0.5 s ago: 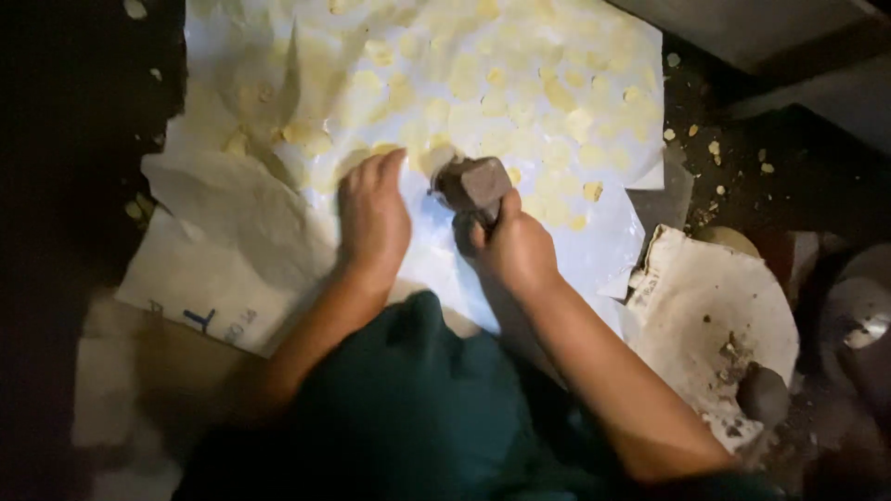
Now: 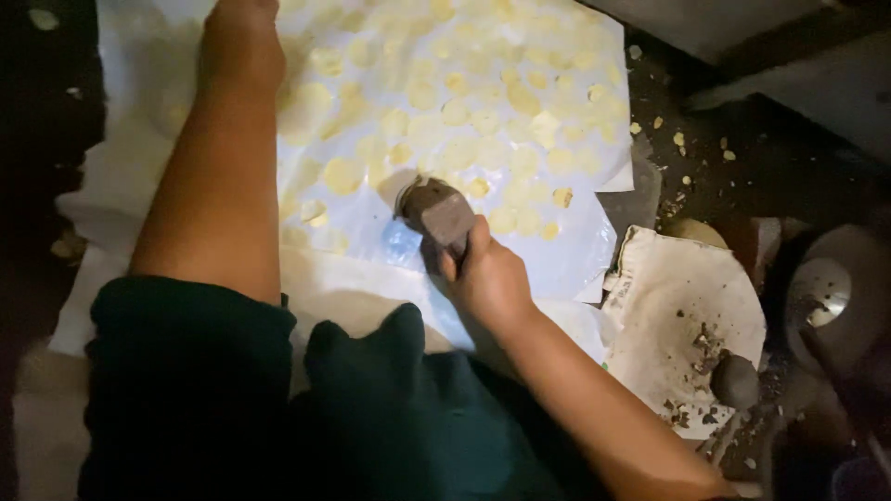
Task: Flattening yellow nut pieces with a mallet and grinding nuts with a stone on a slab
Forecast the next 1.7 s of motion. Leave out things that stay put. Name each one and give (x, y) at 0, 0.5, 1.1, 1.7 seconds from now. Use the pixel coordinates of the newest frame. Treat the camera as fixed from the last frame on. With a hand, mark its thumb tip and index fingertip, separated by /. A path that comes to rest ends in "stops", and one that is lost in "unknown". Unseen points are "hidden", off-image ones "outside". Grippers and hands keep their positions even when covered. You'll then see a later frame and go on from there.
square-headed mallet: (440, 218) (441, 221) (451, 169) (436, 178)
left hand: outside/(267, 8) (278, 51)/(291, 64) (385, 191)/(381, 185) (392, 233)/(361, 179)
right hand: (447, 258)/(478, 226) (448, 263)/(476, 240) (442, 225)/(475, 223) (436, 222)/(463, 208)

